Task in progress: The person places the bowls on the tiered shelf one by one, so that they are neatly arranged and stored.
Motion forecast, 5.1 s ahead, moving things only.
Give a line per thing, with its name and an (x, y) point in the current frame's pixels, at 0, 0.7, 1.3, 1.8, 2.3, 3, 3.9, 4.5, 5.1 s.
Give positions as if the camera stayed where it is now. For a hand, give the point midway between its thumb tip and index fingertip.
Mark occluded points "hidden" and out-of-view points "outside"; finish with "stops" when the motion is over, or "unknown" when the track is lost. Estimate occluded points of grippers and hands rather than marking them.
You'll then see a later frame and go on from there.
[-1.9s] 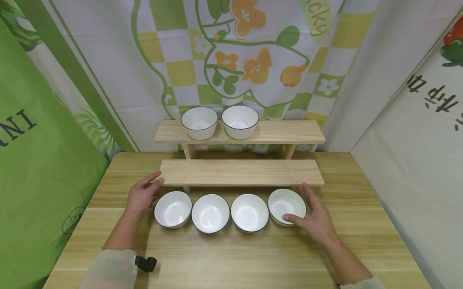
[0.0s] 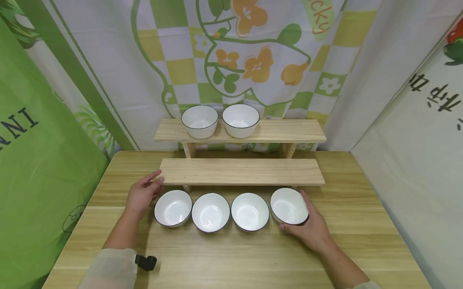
white bowl with dark rim: (289, 207) (292, 204) (297, 193) (301, 178) (301, 160) (296, 139) (285, 126) (280, 122) (280, 122)
right hand: (294, 206) (297, 203) (302, 192) (306, 178) (307, 159) (301, 138) (287, 125) (286, 120) (283, 124)

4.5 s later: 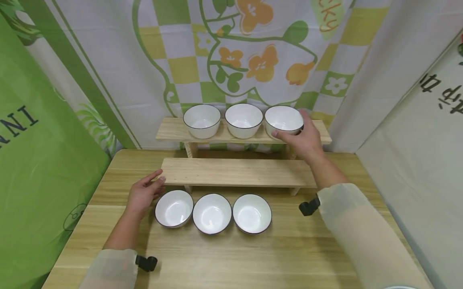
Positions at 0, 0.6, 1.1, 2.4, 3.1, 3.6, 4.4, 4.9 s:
left hand: (167, 174) (167, 174) (167, 173) (167, 173) (167, 173) (167, 173) (165, 187) (171, 201)
right hand: (290, 120) (288, 124) (304, 127) (314, 165) (319, 171) stops

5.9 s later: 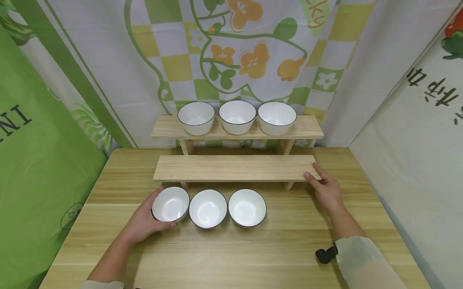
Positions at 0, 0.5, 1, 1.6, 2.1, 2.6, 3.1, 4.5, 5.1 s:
white bowl with dark rim: (171, 206) (167, 202) (170, 195) (184, 184) (198, 178) (216, 173) (229, 170) (269, 166) (276, 162)
left hand: (173, 204) (169, 201) (173, 194) (187, 183) (200, 176) (218, 170) (231, 167) (269, 162) (276, 159)

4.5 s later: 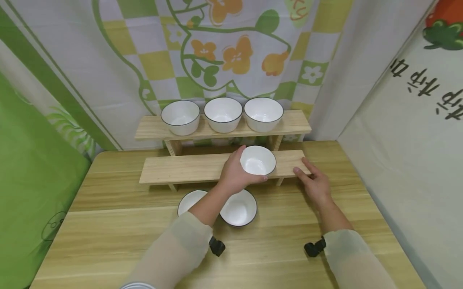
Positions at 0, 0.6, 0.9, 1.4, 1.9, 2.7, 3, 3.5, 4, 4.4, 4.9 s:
white bowl with dark rim: (258, 163) (265, 159) stops
left hand: (258, 160) (265, 156) (266, 154) (266, 154) (263, 154) (249, 158) (239, 163) (225, 174) (213, 181) (205, 189) (202, 201)

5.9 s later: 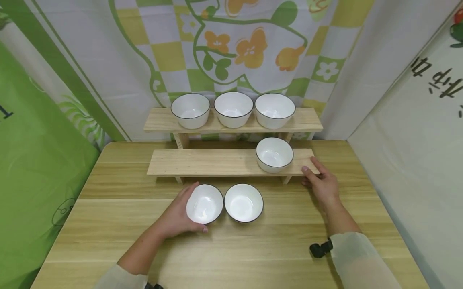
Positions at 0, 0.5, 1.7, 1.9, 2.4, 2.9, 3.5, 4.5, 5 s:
white bowl with dark rim: (205, 205) (205, 204) (208, 186) (209, 182) (217, 173) (225, 165) (233, 158) stops
left hand: (206, 204) (207, 203) (209, 185) (210, 181) (219, 172) (227, 162) (233, 156) (235, 153) (231, 155)

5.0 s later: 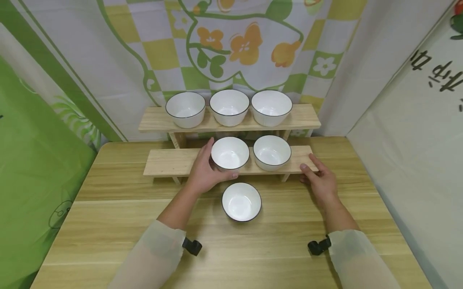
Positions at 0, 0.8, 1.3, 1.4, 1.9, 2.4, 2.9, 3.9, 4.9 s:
white bowl with dark rim: (242, 202) (242, 202) (242, 202) (242, 202) (242, 202) (241, 202) (242, 202) (237, 201) (209, 191)
left hand: (228, 154) (217, 166) (222, 184) (223, 186) (232, 196) (239, 201) (242, 201) (237, 200) (210, 191)

